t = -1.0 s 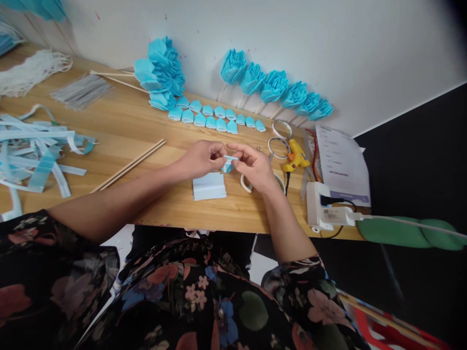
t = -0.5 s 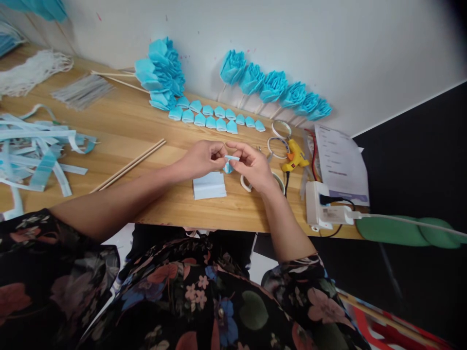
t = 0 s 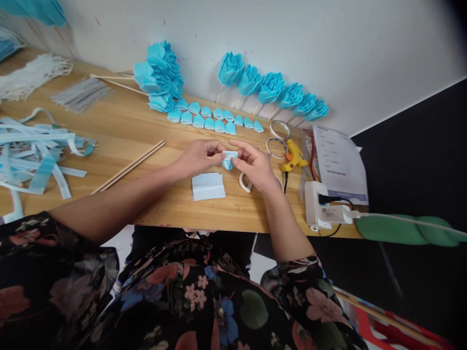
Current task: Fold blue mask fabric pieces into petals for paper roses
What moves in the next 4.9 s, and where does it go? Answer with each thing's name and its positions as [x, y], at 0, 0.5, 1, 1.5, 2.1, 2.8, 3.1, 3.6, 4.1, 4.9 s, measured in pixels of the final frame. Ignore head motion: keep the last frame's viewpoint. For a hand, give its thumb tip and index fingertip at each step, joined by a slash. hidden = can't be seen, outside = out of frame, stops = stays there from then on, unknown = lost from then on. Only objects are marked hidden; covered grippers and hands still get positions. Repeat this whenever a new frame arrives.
folded blue fabric petal: [229, 159] [228, 160] [229, 156] [230, 153] [249, 136] [257, 121] [251, 132] [245, 132] [240, 130] [240, 130]
white-handled scissors: [258, 181] [258, 181] [258, 181] [258, 181] [258, 181] [258, 181] [258, 181] [258, 181] [258, 181] [268, 184]
right hand: [231, 160]/[228, 141] [229, 163]/[223, 146] [232, 159]/[228, 142] [224, 161]/[222, 143] [254, 138]/[252, 135] [254, 119]/[254, 116] [250, 137]/[244, 131] [244, 138]/[241, 133] [269, 148]/[267, 138] [250, 199]/[251, 184]

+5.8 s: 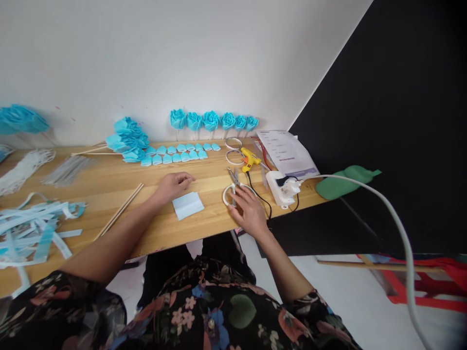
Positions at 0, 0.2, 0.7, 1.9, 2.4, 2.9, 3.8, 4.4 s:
blue and white mask fabric piece: [188, 205] [188, 205] [188, 205] [184, 170] stops
left hand: [192, 180]/[193, 183] [192, 180]/[193, 184] [190, 177]/[192, 180] [189, 173]/[191, 172] [187, 168]/[189, 168] [189, 171]/[192, 173] [190, 171]/[193, 171] [190, 174]/[190, 167]
right hand: [230, 206]/[228, 195] [231, 206]/[228, 195] [201, 194]/[196, 192] [196, 162]/[192, 158] [200, 172]/[192, 165] [195, 171]/[195, 173] [196, 171]/[196, 172] [195, 171]/[195, 167]

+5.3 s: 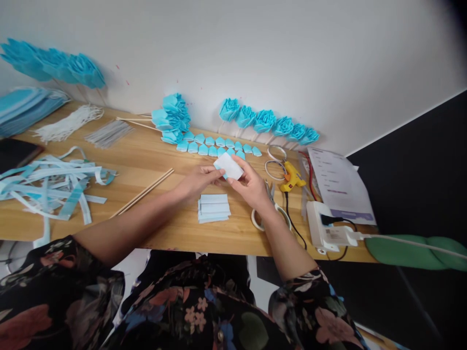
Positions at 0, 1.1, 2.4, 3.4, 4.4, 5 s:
blue and white mask fabric piece: [228, 166] [224, 164] [229, 168] [229, 182] stops
left hand: [228, 171]/[226, 179] [225, 170]/[226, 170] [227, 173]/[221, 176] [231, 180]/[225, 188] [227, 177]/[224, 186] [229, 174]/[226, 183]
right hand: [229, 179]/[231, 156] [229, 177]/[225, 177] [227, 176]/[227, 162] [232, 174]/[231, 173] [233, 174]/[233, 174] [236, 177]/[230, 177]

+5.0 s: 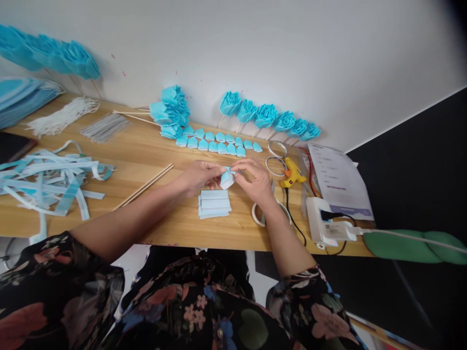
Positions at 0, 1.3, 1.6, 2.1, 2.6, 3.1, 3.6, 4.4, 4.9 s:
blue and white mask fabric piece: [227, 178] [233, 170] [234, 171] [232, 170] [233, 170] [232, 170] [232, 173] [228, 167] [227, 165]
right hand: [237, 172]/[230, 173] [233, 170]/[233, 176] [234, 170]/[234, 177] [239, 164]/[238, 179] [233, 170]/[232, 176] [232, 170]/[237, 180] [234, 168]/[237, 178] [235, 174]/[229, 163] [231, 171]/[231, 173]

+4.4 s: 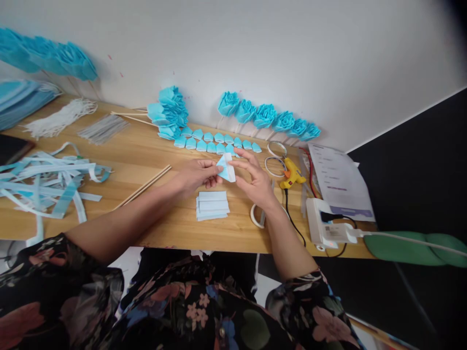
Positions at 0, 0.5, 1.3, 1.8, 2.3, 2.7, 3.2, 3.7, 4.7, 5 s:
blue and white mask fabric piece: [226, 168] [225, 166] [227, 167] [227, 177] [227, 178] [227, 177] [228, 181] [227, 179] [226, 176] [226, 175]
left hand: [226, 169]/[220, 175] [228, 171]/[220, 178] [227, 172]/[222, 181] [230, 181]/[220, 187] [230, 179]/[223, 186] [231, 177]/[224, 184] [230, 183]/[222, 189] [231, 180]/[223, 185] [226, 175]/[221, 182] [227, 176]/[224, 182]
right hand: [233, 176]/[227, 164] [229, 173]/[229, 174] [227, 172]/[228, 169] [226, 176]/[225, 171] [232, 173]/[225, 174] [235, 173]/[224, 172] [226, 176]/[226, 176] [230, 174]/[222, 174] [234, 167]/[231, 178] [229, 172]/[233, 177]

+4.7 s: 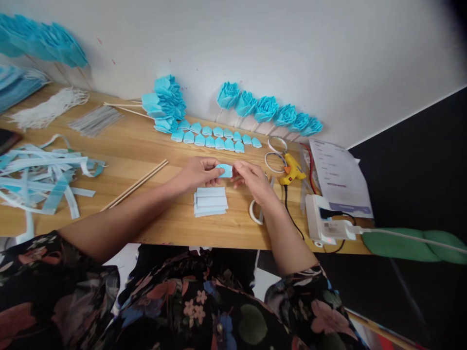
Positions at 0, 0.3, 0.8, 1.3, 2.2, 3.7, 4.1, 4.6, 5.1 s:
blue and white mask fabric piece: [225, 171] [225, 170] [224, 170] [222, 168] [223, 170] [230, 190] [227, 186] [224, 180] [222, 167]
left hand: [225, 171]/[220, 177] [225, 171]/[222, 178] [225, 171]/[219, 175] [225, 169]/[217, 174] [226, 171]/[217, 176] [235, 191]/[226, 194] [233, 190]/[222, 190] [222, 178]/[218, 184] [226, 170]/[215, 176]

